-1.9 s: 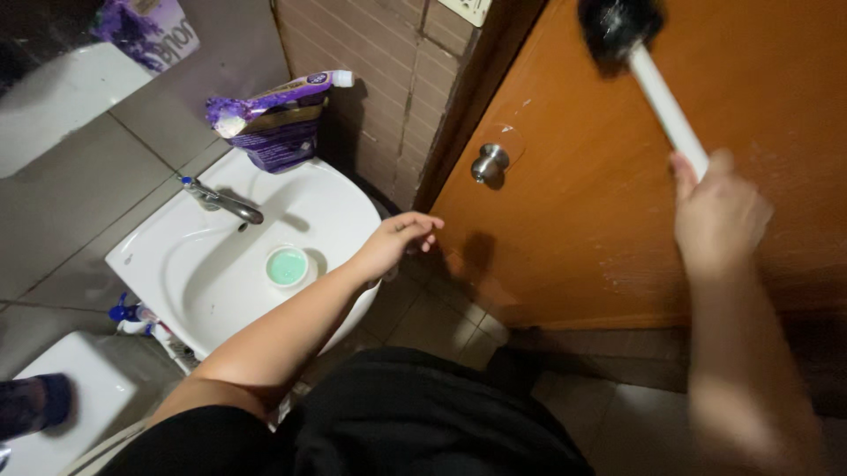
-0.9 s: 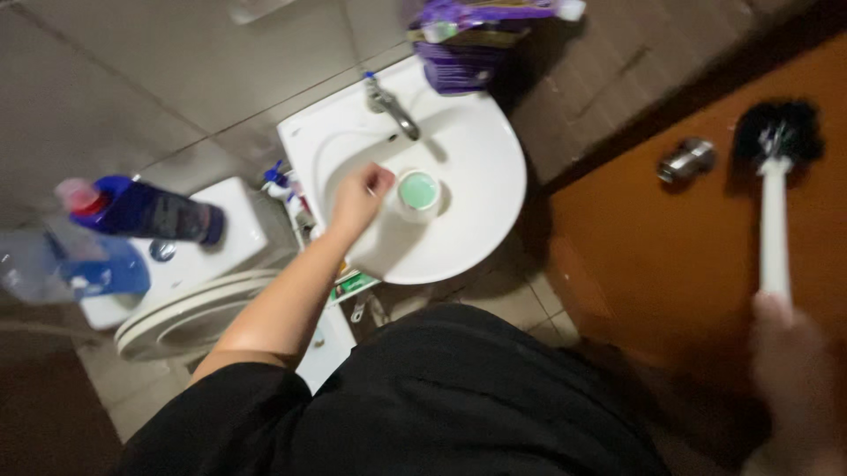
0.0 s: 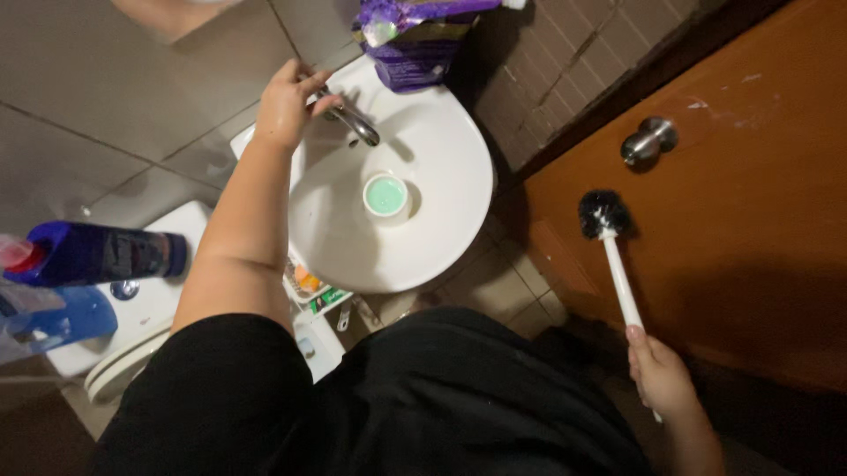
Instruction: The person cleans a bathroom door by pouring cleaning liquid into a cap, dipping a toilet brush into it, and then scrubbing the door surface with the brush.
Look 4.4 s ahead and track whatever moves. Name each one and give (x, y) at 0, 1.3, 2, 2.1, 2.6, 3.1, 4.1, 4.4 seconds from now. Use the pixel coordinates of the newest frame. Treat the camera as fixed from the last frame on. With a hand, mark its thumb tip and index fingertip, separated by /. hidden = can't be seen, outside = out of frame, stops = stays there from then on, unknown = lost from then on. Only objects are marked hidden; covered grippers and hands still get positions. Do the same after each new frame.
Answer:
white toilet brush with black bristles: (622, 288) (589, 301) (617, 355) (611, 356) (608, 354) (589, 343) (616, 381) (631, 390)
chrome faucet handle with blue cap: (304, 77) (332, 85) stops
left hand: (338, 103)/(327, 77) (472, 120)/(470, 129) (405, 112)/(414, 110) (393, 108)/(399, 108) (381, 136)/(382, 129) (695, 61)/(721, 48) (666, 152)/(680, 158) outside
right hand: (633, 329)/(633, 363) (606, 342)/(606, 371) (626, 403)/(611, 422) (622, 400)/(608, 420) (620, 398)/(606, 417) (600, 387)/(589, 410) (630, 421)/(613, 445) (638, 428)/(621, 459)

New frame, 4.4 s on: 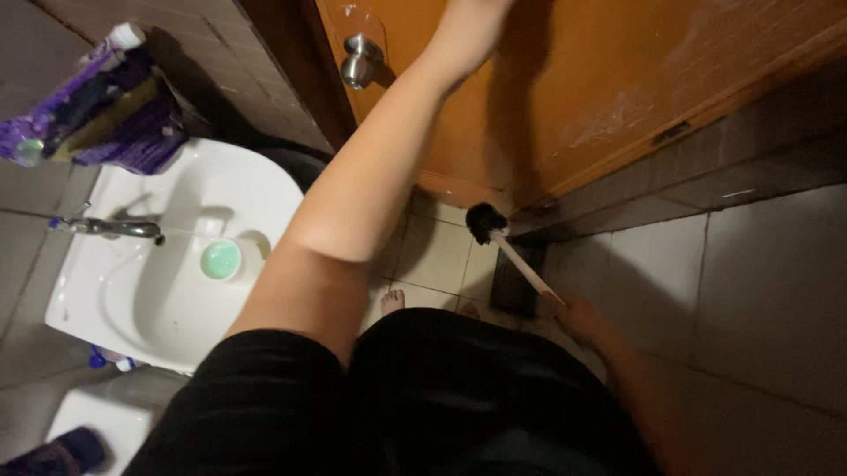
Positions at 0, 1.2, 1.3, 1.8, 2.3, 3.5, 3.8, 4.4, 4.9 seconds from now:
white toilet brush with black bristles: (523, 266) (274, 272) (254, 280) (190, 315) (165, 285) (416, 218) (512, 182) (472, 150) (483, 160)
left hand: (506, 2)/(514, 1) (245, 284)/(261, 281) (268, 288)/(280, 283) (179, 369)/(171, 317) (155, 290)/(159, 291) (416, 232)/(416, 221) (481, 171)/(499, 175) (481, 156)/(499, 160) (494, 164)/(506, 165)
right hand: (543, 291)/(556, 322) (311, 296)/(315, 293) (278, 315)/(282, 294) (335, 272)/(332, 272) (451, 268)/(446, 270) (533, 223)/(523, 226) (550, 236)/(545, 231) (544, 227)/(539, 232) (538, 237)/(532, 239)

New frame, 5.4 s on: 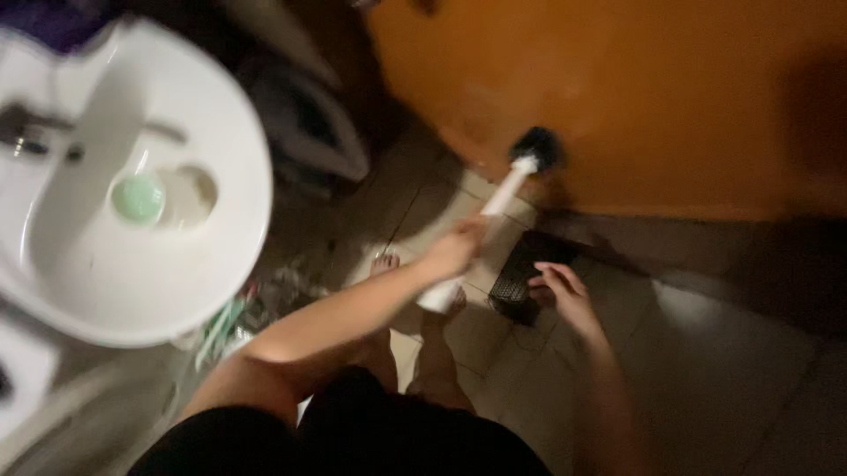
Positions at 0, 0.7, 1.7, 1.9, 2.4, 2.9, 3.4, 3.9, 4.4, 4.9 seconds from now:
white toilet brush with black bristles: (492, 214) (578, 147) (600, 139) (556, 149) (564, 153) (619, 147) (593, 163) (522, 68) (499, 77) outside
left hand: (485, 218)/(492, 224) (556, 155)/(533, 137) (578, 147)/(545, 137) (555, 160)/(530, 137) (564, 158)/(536, 143) (594, 164)/(549, 151) (591, 166)/(568, 154) (496, 93)/(467, 80) (506, 74)/(528, 117) (554, 25)/(566, 54)
right hand: (551, 269)/(543, 264) (552, 302)/(543, 296) (574, 286)/(566, 279) (580, 283)/(571, 277) (589, 287)/(578, 280) (589, 270)/(576, 266) (613, 265)/(598, 259) (598, 229)/(582, 222) (592, 171)/(577, 166) (611, 125)/(600, 123)

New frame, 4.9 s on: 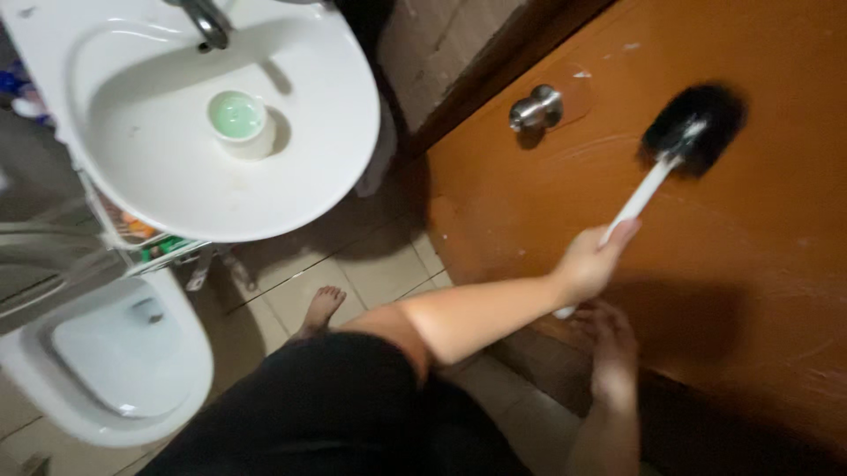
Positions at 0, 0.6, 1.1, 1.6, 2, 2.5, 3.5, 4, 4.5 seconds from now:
white toilet brush with black bristles: (642, 196) (556, 167) (604, 176) (632, 74) (689, 122) (680, 135) outside outside outside
left hand: (609, 234)/(599, 251) (563, 172)/(572, 210) (603, 169)/(611, 221) (617, 107)/(616, 155) (642, 171)/(637, 186) (654, 157)/(654, 150) outside/(846, 81) outside (824, 218)/(823, 192)
right hand: (596, 310)/(587, 303) (602, 289)/(590, 281) (609, 284)/(597, 276) (608, 296)/(592, 287) (592, 282)/(584, 273) (602, 293)/(586, 283) (688, 285)/(692, 268) (773, 284)/(832, 274) (659, 281)/(693, 270)

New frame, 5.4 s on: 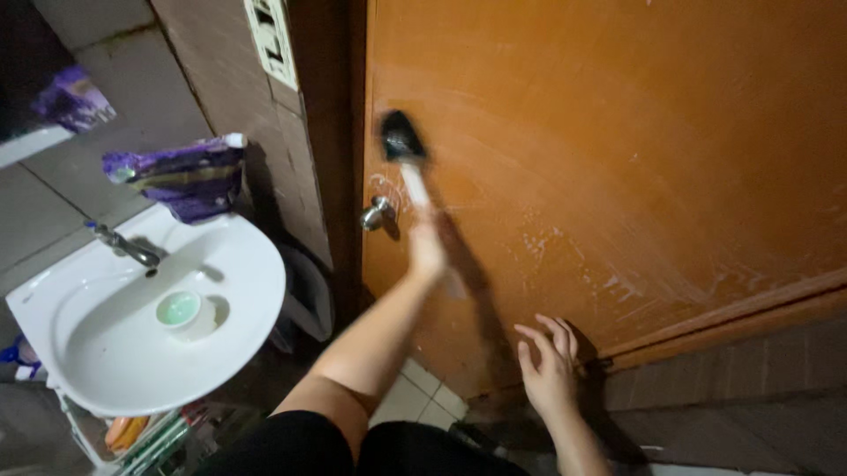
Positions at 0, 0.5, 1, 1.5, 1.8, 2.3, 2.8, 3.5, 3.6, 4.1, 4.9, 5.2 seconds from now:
white toilet brush with black bristles: (421, 201) (402, 228) (419, 242) (456, 286) (453, 308) (420, 305) (432, 305) (383, 317) (351, 345) (38, 356) (65, 322) (49, 336)
left hand: (450, 224)/(460, 227) (405, 226)/(421, 249) (450, 263)/(455, 267) (482, 309)/(479, 313) (458, 321)/(454, 333) (420, 301)/(437, 315) (427, 308)/(443, 317) (382, 316)/(402, 335) (351, 345)/(363, 360) (49, 369)/(56, 360) (64, 317)/(55, 314) (50, 348)/(53, 334)
right hand: (522, 347)/(522, 331) (517, 371)/(515, 360) (530, 375)/(529, 366) (528, 366)/(524, 359) (526, 362)/(521, 357) (492, 378)/(488, 371) (480, 371)/(476, 366) (442, 362)/(441, 361) (428, 362)/(428, 361) (330, 357)/(328, 353) (337, 406)/(336, 401) (378, 392)/(376, 387)

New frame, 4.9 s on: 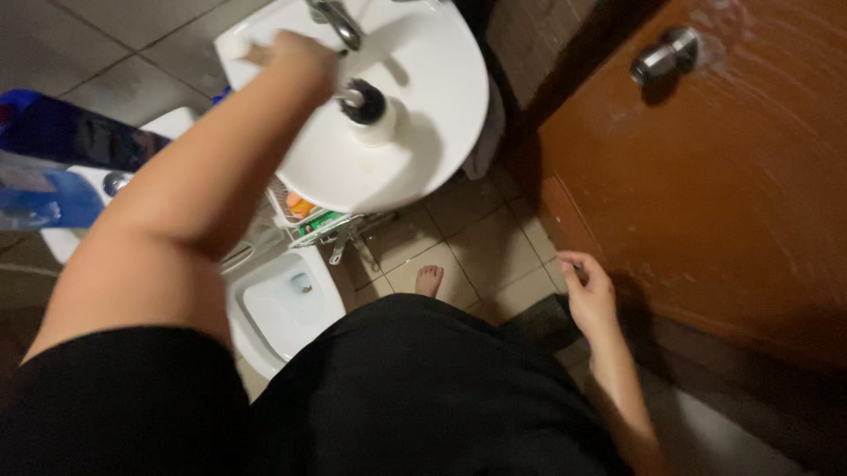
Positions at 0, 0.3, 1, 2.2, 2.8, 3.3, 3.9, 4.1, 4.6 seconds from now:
white toilet brush with black bristles: (315, 79) (322, 96) (691, 192) (796, 183) (798, 258) (703, 266) (645, 203) (659, 236) (652, 221)
left hand: (317, 73)/(304, 66) (327, 112)/(320, 94) (688, 215)/(680, 221) (771, 214)/(755, 201) (801, 262)/(799, 236) (692, 261)/(686, 242) (650, 217)/(644, 220) (662, 238)/(658, 238) (656, 216)/(660, 228)
right hand: (563, 261)/(560, 254) (606, 261)/(602, 255) (822, 327)/outside (785, 324)/outside (827, 332)/outside (799, 313)/outside (797, 317)/outside (795, 318)/outside (787, 314)/(837, 330)

